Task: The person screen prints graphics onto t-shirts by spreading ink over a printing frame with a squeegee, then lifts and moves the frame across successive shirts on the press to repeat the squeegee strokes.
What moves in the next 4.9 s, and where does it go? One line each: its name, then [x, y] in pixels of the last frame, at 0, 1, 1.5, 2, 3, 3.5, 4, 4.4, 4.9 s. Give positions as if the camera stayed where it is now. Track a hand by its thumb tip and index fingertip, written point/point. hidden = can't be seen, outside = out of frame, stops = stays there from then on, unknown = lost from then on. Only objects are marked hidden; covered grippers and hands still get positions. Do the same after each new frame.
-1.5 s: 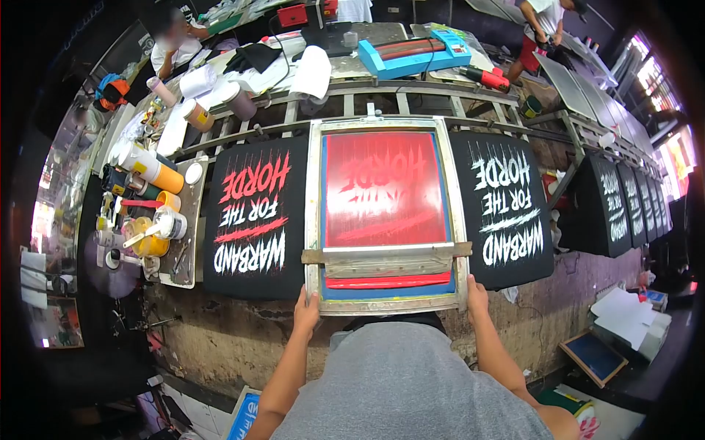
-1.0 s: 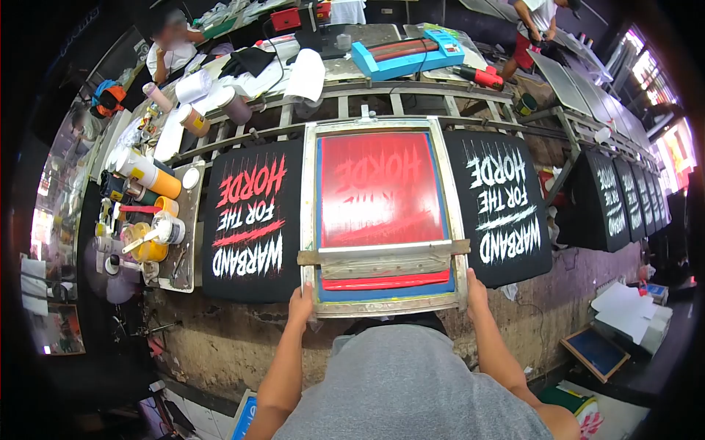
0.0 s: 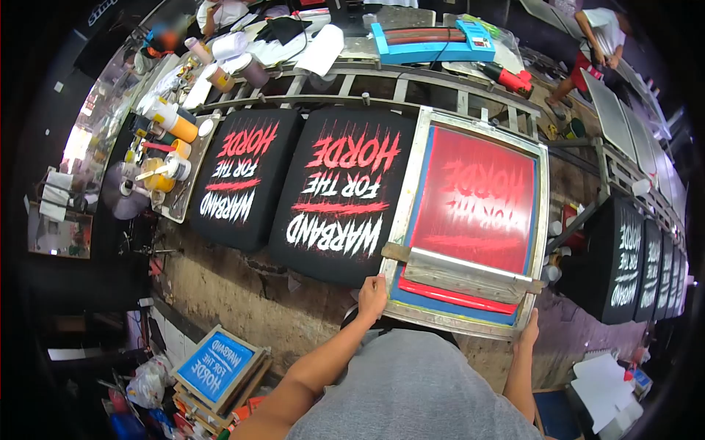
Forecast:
left hand: [381, 272]/[379, 279] [389, 275]/[385, 280] [396, 275]/[390, 277] [409, 285]/[390, 266] [176, 245]/[179, 253] [189, 203]/[191, 207] [226, 243]/[231, 239] [282, 283]/[276, 281] [281, 296]/[280, 300]

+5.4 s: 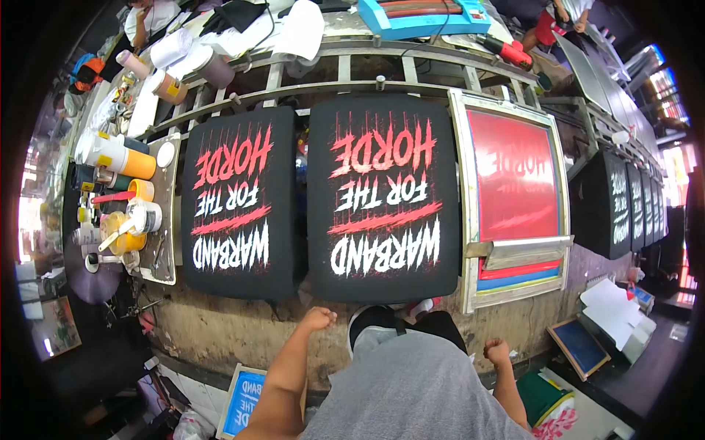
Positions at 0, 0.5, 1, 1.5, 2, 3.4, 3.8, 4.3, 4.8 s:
metal screen printing frame with red mesh: [514, 196] [514, 196] [514, 196] [511, 195] [510, 196] [505, 195] [503, 194] stops
left hand: [333, 315]/[334, 317] [358, 320]/[358, 319] [451, 307]/[446, 303] [466, 301]/[455, 305] [472, 299]/[457, 306] [467, 302]/[458, 305] [465, 302]/[457, 305] [463, 305]/[456, 304] [486, 274]/[481, 263]
right hand: [484, 345]/[486, 342] [545, 318]/[544, 318] [570, 275]/[566, 274] [569, 268]/[561, 271] [566, 267]/[561, 272] [565, 266]/[562, 274] [565, 265]/[564, 275] [564, 266]/[563, 276] [578, 252]/[582, 240]

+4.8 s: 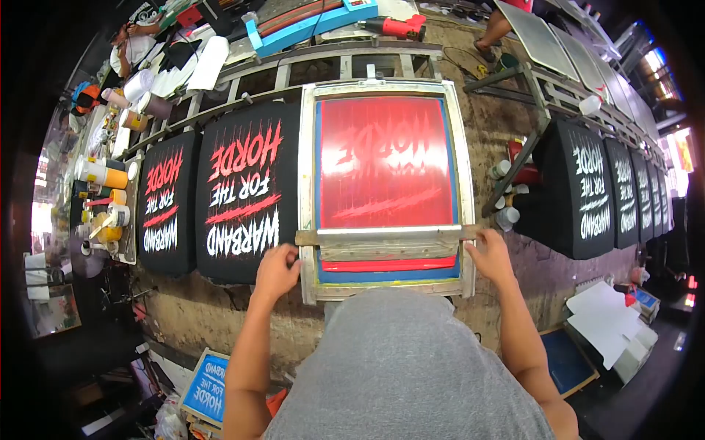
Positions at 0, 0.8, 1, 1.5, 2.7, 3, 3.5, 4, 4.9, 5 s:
metal squeegee with wooden handle: [389, 242] [388, 282] [389, 283] [383, 163] [381, 125] [382, 156] [385, 233] [386, 248] [381, 125] [382, 138]
left hand: [299, 262]/[294, 250] [323, 286]/[328, 271] [322, 285]/[327, 269] [313, 165]/[320, 155] [317, 124]/[320, 119] [317, 155]/[323, 147] [317, 234]/[323, 223] [314, 250]/[318, 239] [319, 124]/[323, 118] [318, 136]/[322, 131]
right hand: [467, 247]/[478, 230] [449, 281]/[442, 268] [451, 283]/[442, 269] [450, 162]/[441, 152] [438, 123]/[433, 115] [442, 155]/[436, 145] [448, 229]/[442, 219] [455, 244]/[449, 236] [437, 125]/[432, 113] [437, 141]/[434, 127]

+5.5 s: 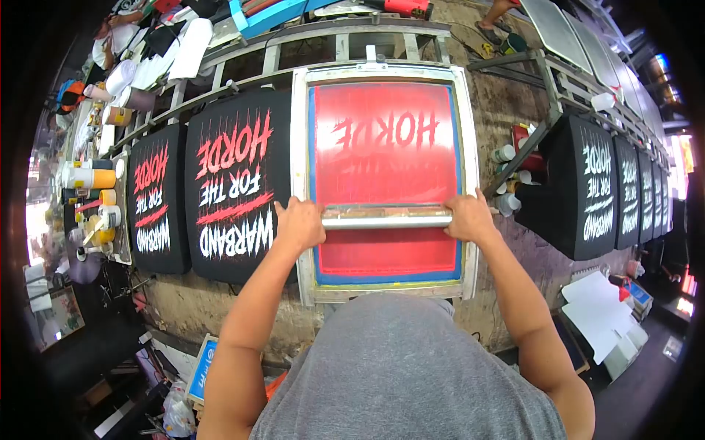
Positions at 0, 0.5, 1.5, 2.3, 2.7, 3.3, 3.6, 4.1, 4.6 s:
metal squeegee with wooden handle: [387, 218] [388, 282] [382, 96] [386, 196] [388, 254] [387, 245] stops
left hand: [312, 223]/[319, 210] [317, 287]/[320, 276] [312, 97]/[316, 91] [312, 201]/[318, 187] [316, 261]/[321, 249] [329, 259]/[320, 228] [308, 284]/[292, 268] stops
right hand: [448, 225]/[448, 208] [451, 281]/[447, 269] [447, 98]/[441, 89] [449, 205]/[449, 187] [448, 262]/[448, 244] [445, 253]/[452, 223] [476, 260]/[489, 257] [472, 258]/[470, 263] [473, 259]/[470, 263]

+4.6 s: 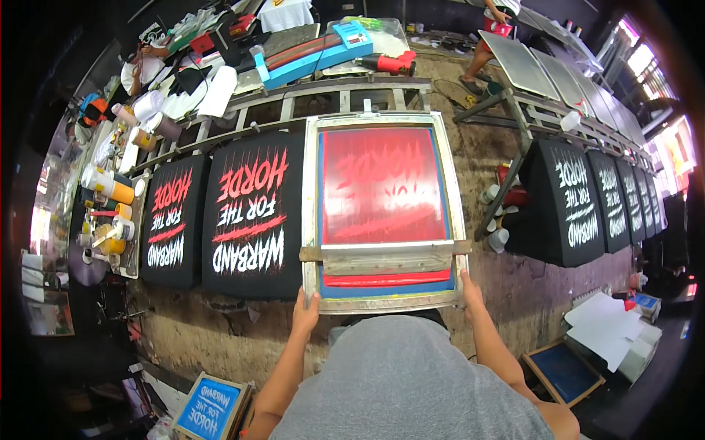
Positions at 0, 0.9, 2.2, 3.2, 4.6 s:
metal screen printing frame with red mesh: [383, 209] [521, 248] [581, 212] [576, 205] [573, 194]
metal squeegee with wooden handle: [386, 257] [508, 301] [590, 251] [591, 233] [585, 232]
left hand: [317, 291]/[302, 283] [444, 285]/[436, 291] [553, 261]/[548, 266] [567, 243]/[556, 243] [429, 400]/[430, 404]
right hand: [462, 269]/[462, 277] [549, 338]/[540, 332] [617, 262]/[609, 265] [611, 239]/[606, 241] [493, 270]/[497, 268]

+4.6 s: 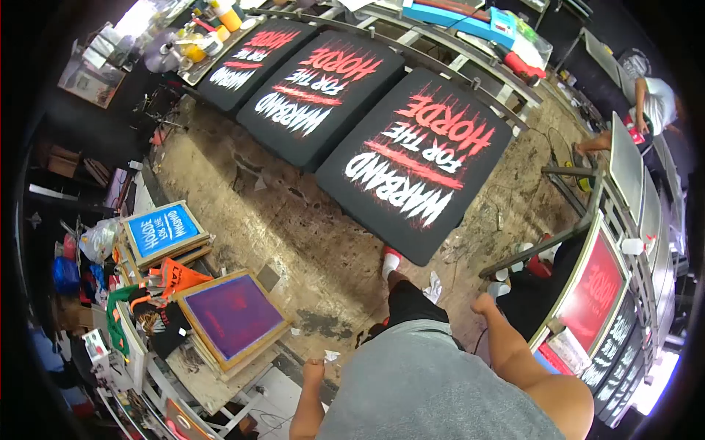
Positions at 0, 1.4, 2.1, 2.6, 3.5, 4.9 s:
left hand: [321, 358]/[320, 362] [310, 265]/[308, 280] [317, 269]/[311, 272] [317, 270]/[313, 274] [315, 273]/[309, 273] [315, 267]/[310, 271]
right hand: [472, 299]/[476, 301] [455, 262]/[455, 264] [450, 263]/[450, 265] [449, 264]/[450, 266] [450, 261]/[450, 262] [447, 269]/[450, 272]

